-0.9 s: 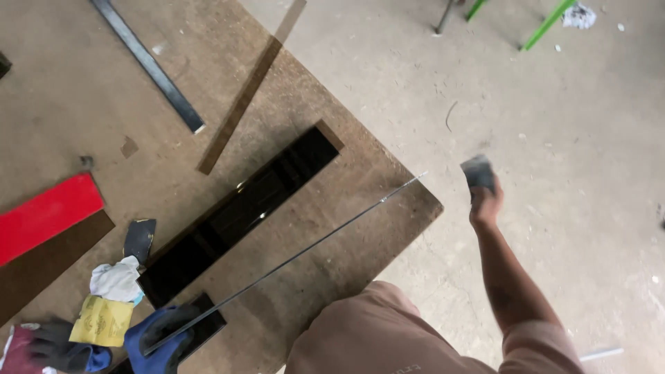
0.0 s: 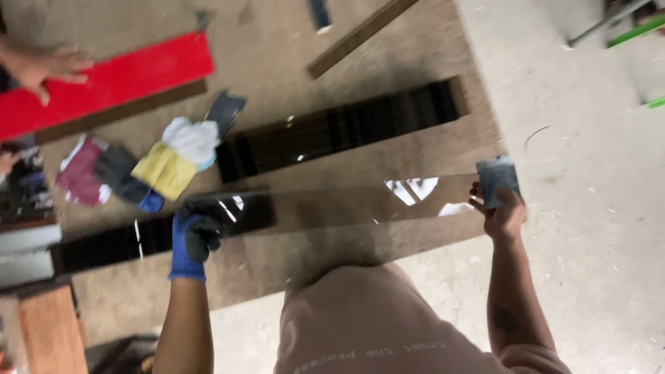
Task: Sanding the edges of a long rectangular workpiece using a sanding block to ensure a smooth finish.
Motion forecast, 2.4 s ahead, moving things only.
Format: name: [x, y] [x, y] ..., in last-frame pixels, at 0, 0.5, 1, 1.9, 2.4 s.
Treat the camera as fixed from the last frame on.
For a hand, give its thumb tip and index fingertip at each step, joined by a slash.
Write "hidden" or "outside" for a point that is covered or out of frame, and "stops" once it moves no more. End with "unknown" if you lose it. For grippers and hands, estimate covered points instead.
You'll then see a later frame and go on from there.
long tinted glass strip: [338, 206] [185, 230] [147, 238] [151, 242] [151, 242]
grey-blue sanding block: [498, 181] [339, 182] [276, 184] [301, 189] [377, 207]
left hand: [215, 219]/[208, 212] [69, 257]/[68, 250] [41, 241]/[44, 255] [153, 173]/[140, 161] [277, 135]/[268, 124]
right hand: [497, 188]/[487, 182] [337, 191]/[339, 186] [276, 195]/[283, 191] [293, 200]/[305, 194] [373, 216]/[366, 213]

